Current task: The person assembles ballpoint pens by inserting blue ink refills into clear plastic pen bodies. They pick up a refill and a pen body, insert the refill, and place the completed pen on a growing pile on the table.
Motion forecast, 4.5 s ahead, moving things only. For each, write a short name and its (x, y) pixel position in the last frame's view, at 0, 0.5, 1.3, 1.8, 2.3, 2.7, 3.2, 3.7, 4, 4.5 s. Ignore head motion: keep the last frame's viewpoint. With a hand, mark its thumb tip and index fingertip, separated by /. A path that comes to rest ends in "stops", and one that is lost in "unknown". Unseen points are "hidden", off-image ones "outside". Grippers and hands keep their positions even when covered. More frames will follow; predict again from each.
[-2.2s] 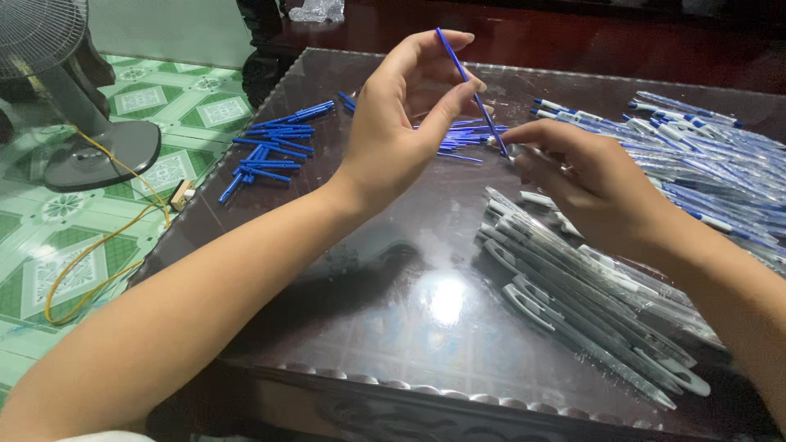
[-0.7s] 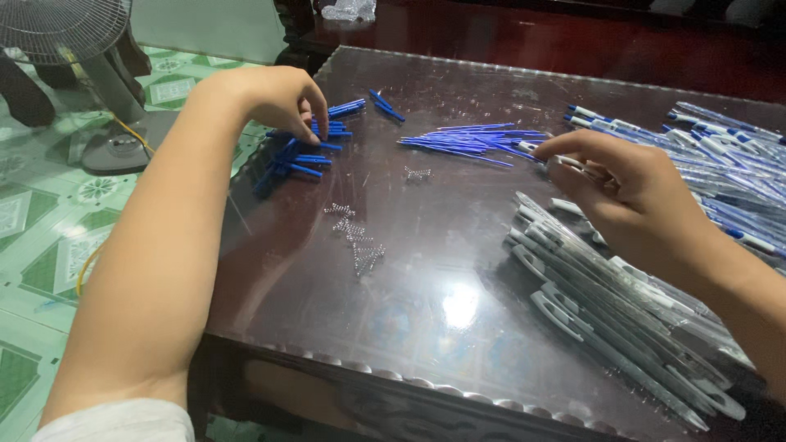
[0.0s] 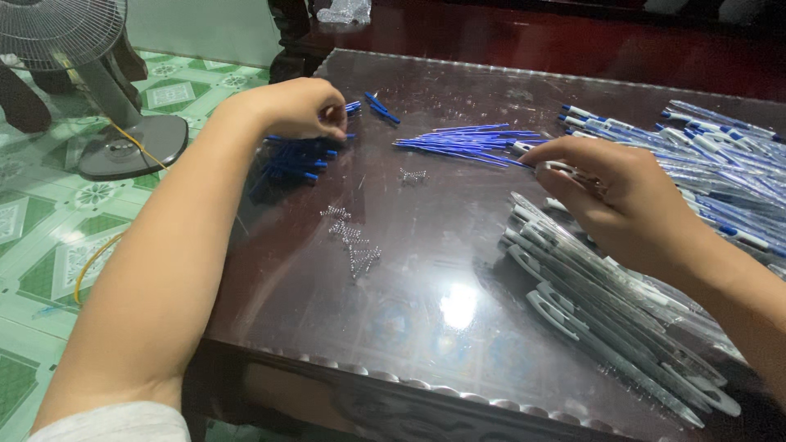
clear pen body with white clip: (580, 177) (573, 176) (576, 175) (591, 168) (609, 187) (610, 178) (596, 184) (700, 126) (732, 149) hidden
blue plastic pen plunger: (336, 136) (450, 147) (457, 148) (519, 144) (534, 170) (523, 157) (516, 169) (627, 107) (667, 131) hidden
left hand: (342, 137)/(337, 134) (446, 157)/(454, 149) (451, 154)/(461, 149) (503, 147)/(512, 141) (523, 181)/(534, 171) (515, 164)/(489, 169) (517, 179)/(498, 168) (483, 160)/(475, 95) (404, 143)/(393, 135) (416, 155)/(415, 150)
right hand: (541, 178)/(525, 166) (541, 174)/(526, 162) (542, 171)/(527, 159) (570, 158)/(541, 145) (578, 181)/(550, 155) (566, 187)/(564, 153) (559, 194)/(558, 161) (665, 133)/(660, 109) (698, 151)/(703, 143) (609, 210)/(601, 195)

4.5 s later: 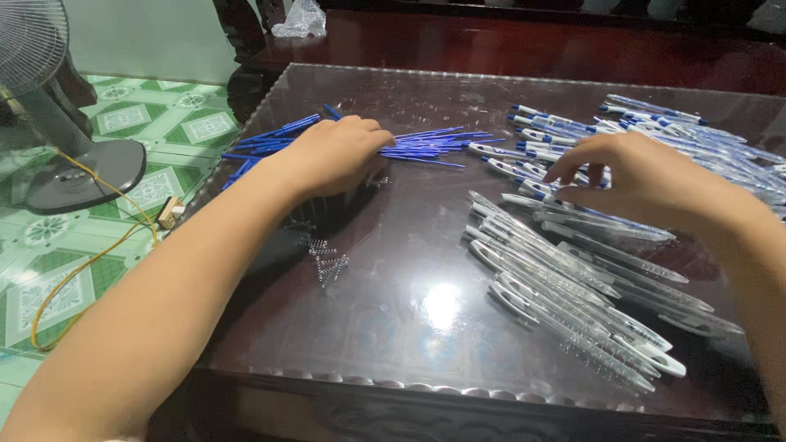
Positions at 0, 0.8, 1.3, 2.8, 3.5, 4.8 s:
clear pen body with white clip: (571, 214) (558, 195) (559, 183) (547, 187) (549, 174) (551, 184)
thin blue ink refill: hidden hidden (420, 160) (420, 174) (420, 171) (456, 98)
left hand: (377, 160)/(376, 156) (359, 177)/(366, 173) (346, 171)/(353, 177) (434, 160)/(436, 158) (447, 163)/(444, 156) (468, 114)/(453, 114)
right hand: (557, 198)/(550, 185) (523, 186)/(524, 182) (522, 181)/(525, 175) (519, 185)/(505, 167) (525, 162)/(506, 153) (520, 168)/(503, 159)

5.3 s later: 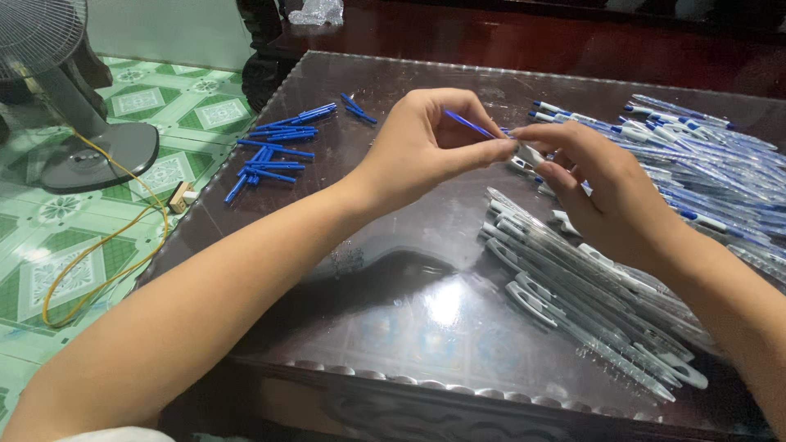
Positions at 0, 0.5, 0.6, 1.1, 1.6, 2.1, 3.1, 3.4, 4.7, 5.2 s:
thin blue ink refill: (485, 133) (503, 137) (501, 136) (489, 146) (485, 146) (488, 147) (489, 149) (500, 140) (508, 131) hidden
blue plastic pen plunger: hidden hidden hidden hidden hidden hidden (322, 99) (443, 101) (452, 84) (484, 139)
left hand: (513, 148)/(500, 142) (394, 117)/(381, 105) (346, 105)/(337, 100) (287, 122)/(283, 119) (292, 122)/(287, 124) (289, 124)/(295, 129) (323, 108)/(319, 99) (449, 112)/(468, 69) (464, 87)/(455, 68) (495, 145)/(474, 138)
right hand: (542, 165)/(516, 137) (549, 158)/(524, 141) (549, 157)/(525, 139) (542, 166)/(516, 150) (540, 168)/(513, 151) (539, 170)/(513, 152) (541, 168)/(513, 153) (549, 157)/(524, 140) (556, 153)/(530, 133) (544, 166)/(519, 141)

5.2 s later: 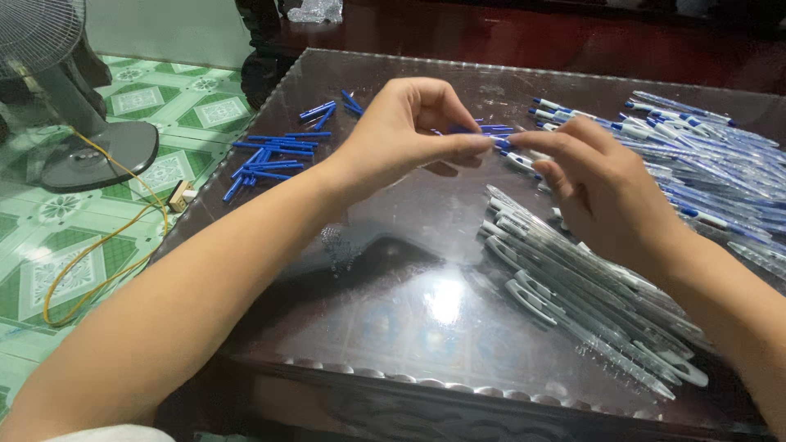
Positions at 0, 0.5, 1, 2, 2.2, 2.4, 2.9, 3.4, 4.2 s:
clear pen body with white clip: (571, 173) (567, 173) (556, 191) (617, 140) hidden hidden hidden hidden hidden
blue plastic pen plunger: (481, 138) (501, 158) (528, 144) (562, 125) hidden hidden hidden hidden hidden
clear pen body with white clip: hidden hidden hidden (624, 231) (624, 231) (624, 231) (617, 203) (603, 189) (584, 202)
small metal spring: hidden hidden hidden hidden hidden (386, 175) (389, 179) (392, 157) hidden
left hand: (492, 144)/(472, 137) (491, 161)/(490, 168) (497, 185)/(473, 189) (395, 146)/(381, 142) (368, 140)/(367, 135) (395, 132)/(399, 114) (393, 171)/(379, 163) (387, 159)/(383, 159) (406, 160)/(389, 164)
right hand: (542, 165)/(517, 139) (534, 178)/(525, 152) (519, 190)/(512, 165) (617, 156)/(618, 136) (591, 202)/(593, 191) (571, 218)/(569, 207) (571, 189)/(567, 185) (560, 176)/(562, 177) (545, 191)/(547, 192)

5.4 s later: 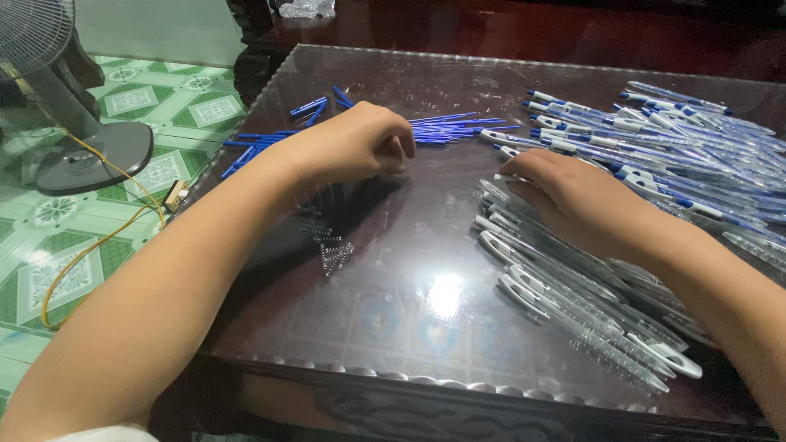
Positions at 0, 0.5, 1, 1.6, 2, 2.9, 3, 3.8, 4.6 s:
clear pen body with white clip: (559, 199) (559, 199) (558, 195) (558, 191) (558, 191) (563, 179) stops
thin blue ink refill: hidden hidden hidden hidden hidden (427, 144) (427, 144) (460, 113) (483, 137)
small metal spring: hidden hidden (449, 154) (485, 169) hidden hidden hidden hidden hidden
left hand: (400, 169)/(408, 161) (395, 171)/(398, 165) (436, 157)/(440, 156) (475, 166)/(478, 169) (493, 175)/(480, 168) (384, 131)/(393, 135) (378, 127)/(387, 136) (489, 138)/(474, 124) (343, 105)/(330, 97)
right hand: (511, 188)/(503, 181) (512, 190)/(503, 181) (512, 185)/(503, 176) (513, 180)/(501, 168) (510, 185)/(496, 171) (524, 169)/(508, 158) (523, 169)/(508, 158) (525, 169)/(508, 158) (534, 166)/(511, 143)

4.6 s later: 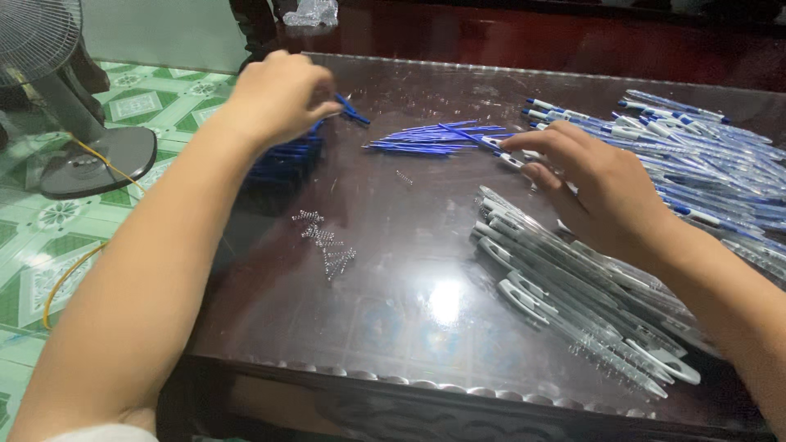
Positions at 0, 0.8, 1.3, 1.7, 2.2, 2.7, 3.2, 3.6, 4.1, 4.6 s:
clear pen body with white clip: (562, 182) (562, 185) (562, 184) (565, 180) (571, 171) (572, 170) (571, 169) (573, 162) (570, 168) (575, 158)
thin blue ink refill: (480, 142) (483, 154) (482, 156) (488, 148) (489, 132) (494, 132) (498, 141) hidden hidden hidden
blue plastic pen plunger: hidden hidden (336, 99) (423, 92) (429, 87) (433, 92) (456, 130) (478, 129) (484, 140) (486, 135)
left hand: (344, 110)/(332, 103) (308, 122)/(314, 118) (326, 112)/(324, 111) (421, 114)/(415, 111) (438, 90)/(430, 82) (440, 97)/(428, 89) (454, 136)/(457, 132) (452, 123)/(455, 138) (452, 123)/(432, 162) (455, 121)/(438, 147)
right hand: (529, 170)/(508, 148) (528, 176)/(504, 157) (535, 173)/(505, 156) (537, 168)/(511, 149) (539, 153)/(520, 138) (543, 154)/(519, 136) (540, 161)/(515, 145) (548, 155)/(519, 140) (547, 149)/(516, 142) (554, 144)/(523, 139)

